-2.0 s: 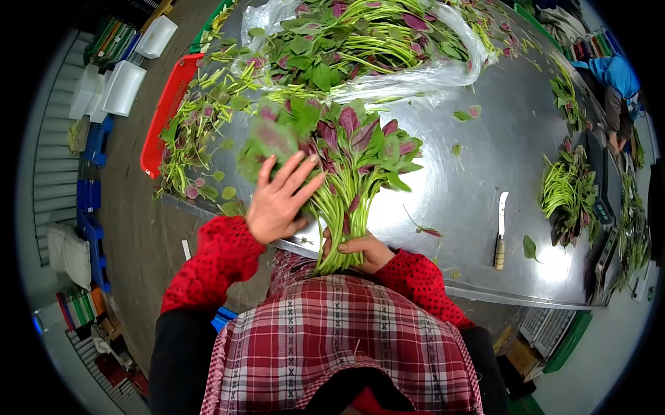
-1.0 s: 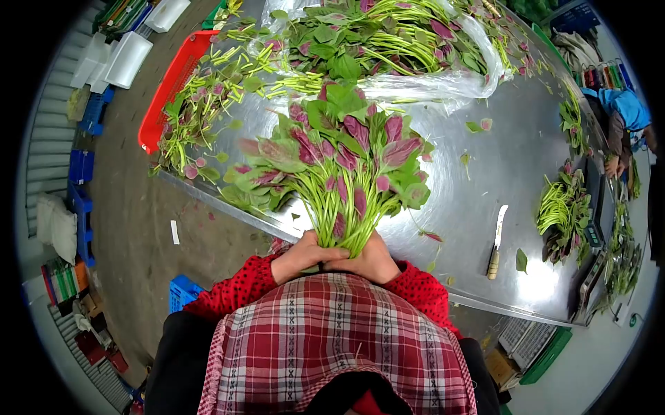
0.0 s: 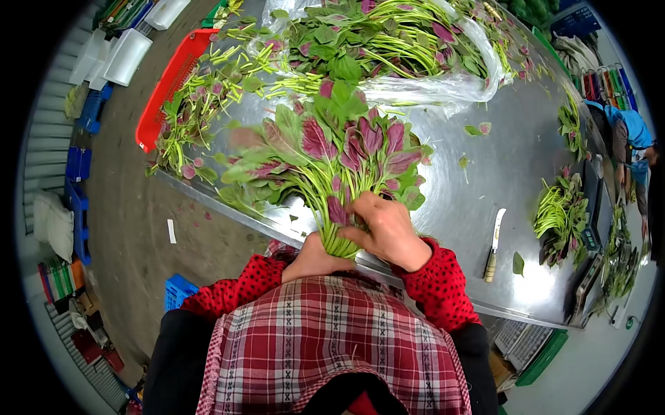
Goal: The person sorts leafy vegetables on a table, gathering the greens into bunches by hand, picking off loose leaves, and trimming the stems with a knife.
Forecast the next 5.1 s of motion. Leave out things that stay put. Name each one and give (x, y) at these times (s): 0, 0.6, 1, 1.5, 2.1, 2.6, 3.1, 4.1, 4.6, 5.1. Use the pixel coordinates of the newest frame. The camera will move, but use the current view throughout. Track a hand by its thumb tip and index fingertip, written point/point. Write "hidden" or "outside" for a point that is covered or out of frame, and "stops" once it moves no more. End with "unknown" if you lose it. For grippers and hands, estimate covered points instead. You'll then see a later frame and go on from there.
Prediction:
bunch of green and purple amaranth: (330, 171) (336, 175) (337, 176) (340, 176) (334, 177) (331, 165) (340, 51) (342, 35) (365, 39) (355, 143)
left hand: (351, 267)/(351, 247) (350, 267)/(351, 241) (348, 267)/(348, 243) (343, 247)/(351, 219) (335, 252)/(337, 231) (301, 227)/(303, 210) (203, 98)/(208, 86) (196, 23)/(200, 27) (200, 10)/(201, 17) (350, 209)/(349, 192)
right hand: (345, 232)/(356, 214) (356, 227)/(370, 223) (393, 222)/(398, 225) (341, 246)/(336, 230) (349, 237)/(345, 226) (370, 222)/(368, 232) (438, 145)/(435, 153) (473, 103)/(463, 105) (457, 113)/(452, 120) (344, 194)/(342, 190)

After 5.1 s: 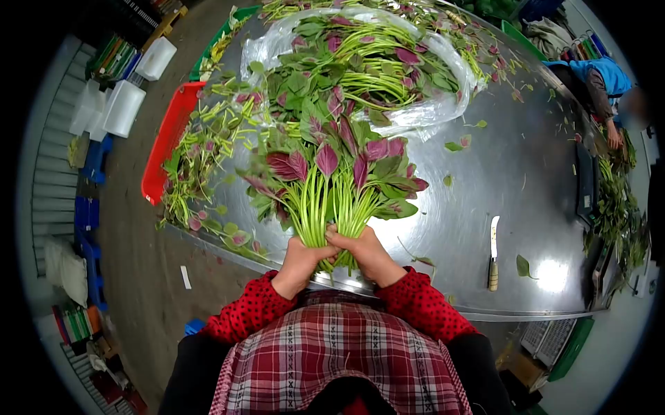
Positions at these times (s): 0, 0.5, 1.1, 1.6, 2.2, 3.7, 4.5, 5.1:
bunch of green and purple amaranth: (332, 187) (345, 197) (593, 141) (551, 170) (553, 175) stops
bunch of green and purple amaranth: hidden hidden hidden hidden hidden hidden (367, 10) (346, 56)
left hand: (338, 247)/(336, 231) (350, 285)/(361, 247) (406, 229)/(405, 201) (309, 182)/(313, 163) (353, 41)/(348, 27) (385, 19)/(391, 3) (366, 15)/(362, 10) (356, 25)/(367, 33)
right hand: (331, 234)/(329, 230) (337, 266)/(334, 235) (570, 154)/(571, 151) (543, 182)/(554, 184) (410, 53)/(412, 50) (423, 98)/(423, 87) (422, 98)/(422, 88) (385, 72)/(383, 66)

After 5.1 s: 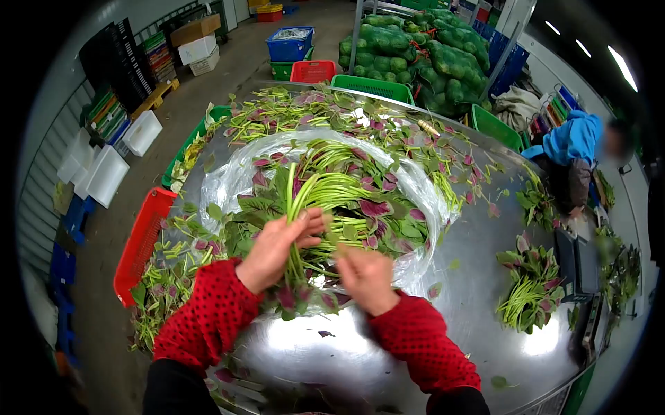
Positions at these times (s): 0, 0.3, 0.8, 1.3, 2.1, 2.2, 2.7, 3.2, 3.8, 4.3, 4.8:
bunch of green and purple amaranth: (294, 254) (272, 288) (298, 302) (304, 308) (325, 300) (329, 303) (314, 314) (293, 349) (223, 343) (216, 338) (216, 340)
curved knife with wooden handle: (465, 382) (465, 382) (465, 382) (465, 382) (465, 382) (465, 382) (465, 382) (464, 382) (463, 383) (299, 390) (306, 375)
left hand: (304, 212)/(321, 212) (251, 246)/(267, 263) (272, 266)/(293, 259) (291, 281)/(302, 283) (314, 266)/(331, 260) (319, 269)/(335, 261) (307, 312)/(327, 287) (275, 328)/(288, 314) (273, 371)/(269, 362) (272, 370)/(267, 363) (274, 366)/(269, 361)
right hand: (341, 260)/(339, 251) (341, 191)/(340, 182) (345, 253)/(339, 241) (337, 205)/(329, 165) (413, 153)/(416, 125) (407, 165)/(408, 135) (323, 325)/(307, 284) (330, 382)/(322, 345) (455, 393)/(468, 386) (298, 396)/(301, 392) (306, 386)/(312, 383)

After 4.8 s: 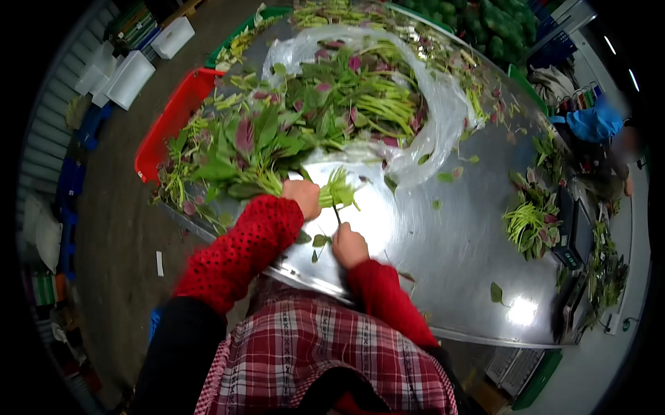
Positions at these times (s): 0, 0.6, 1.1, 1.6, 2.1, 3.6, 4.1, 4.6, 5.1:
bunch of green and purple amaranth: (260, 171) (301, 210) (358, 198) (301, 192) (364, 247) (303, 264) (307, 273) stops
curved knife with wooden handle: (339, 219) (421, 251) (477, 272) stops
left hand: (312, 203)/(307, 200) (313, 208)/(320, 186) (318, 147)/(316, 145) (309, 158)/(308, 154) (361, 224)/(364, 226) (287, 292)/(318, 256) (300, 309)/(319, 276) (300, 310)/(319, 278) (296, 312)/(316, 281)
right hand: (336, 231)/(341, 231) (377, 255)/(376, 257) (411, 279)/(421, 271) (362, 231)/(396, 173) (368, 245)/(369, 243) (304, 261)/(294, 250) (335, 281)/(343, 273) (325, 289)/(335, 277) (345, 269)/(350, 277)

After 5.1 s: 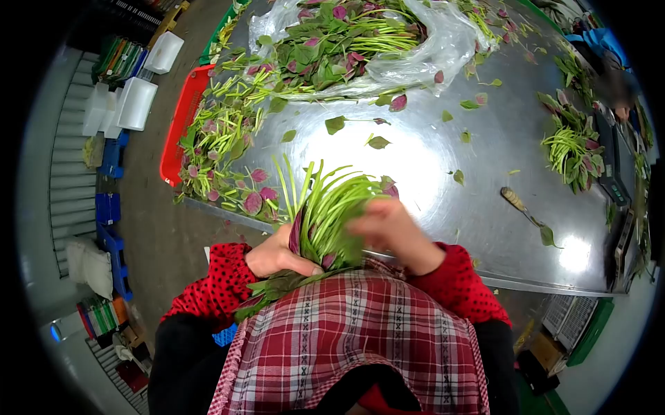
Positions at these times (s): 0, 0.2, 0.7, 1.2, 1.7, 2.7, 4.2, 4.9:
bunch of green and purple amaranth: (320, 230) (319, 232) (326, 233) (326, 234) (323, 244) (330, 236) (358, 182) (347, 108)
large dark green leaf: hidden hidden hidden hidden (331, 218) (444, 65) stops
left hand: (316, 275)/(336, 237) (320, 272)/(337, 231) (320, 276)/(339, 232) (318, 277)/(337, 238) (330, 278)/(351, 245) (320, 278)/(345, 238) (358, 232)/(360, 219) (271, 163)/(277, 165)
right hand: (361, 217)/(371, 227) (407, 186)/(404, 190) (373, 208)/(377, 216) (414, 179)/(416, 183) (365, 177)/(364, 176) (387, 193)/(383, 188) (359, 250)/(355, 233) (427, 177)/(422, 178)

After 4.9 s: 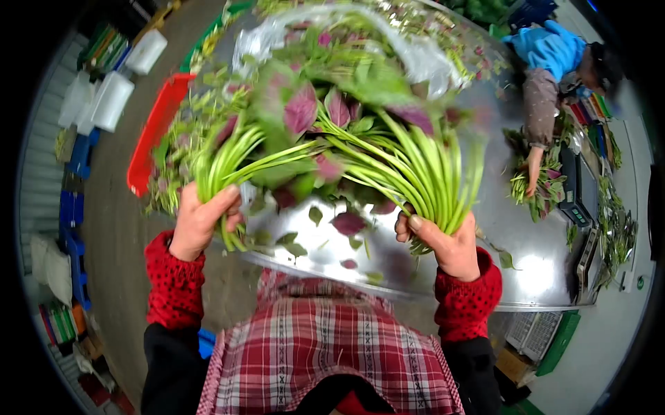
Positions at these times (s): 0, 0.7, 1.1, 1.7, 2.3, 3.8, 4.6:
bunch of green and purple amaranth: (332, 145) (327, 120) (326, 118) (330, 181) (370, 181) (530, 156) (530, 156)
left hand: (252, 189)/(256, 191) (198, 104)/(197, 110) (251, 135)/(252, 144) (335, 230)/(339, 216) (358, 232)/(365, 210) (399, 164)/(401, 136) (387, 140)/(405, 122)
right hand: (398, 212)/(392, 212) (404, 168)/(399, 166) (356, 196)/(352, 188) (330, 242)/(323, 226) (366, 228)/(366, 194) (446, 137)/(450, 130) (430, 177)/(423, 175)

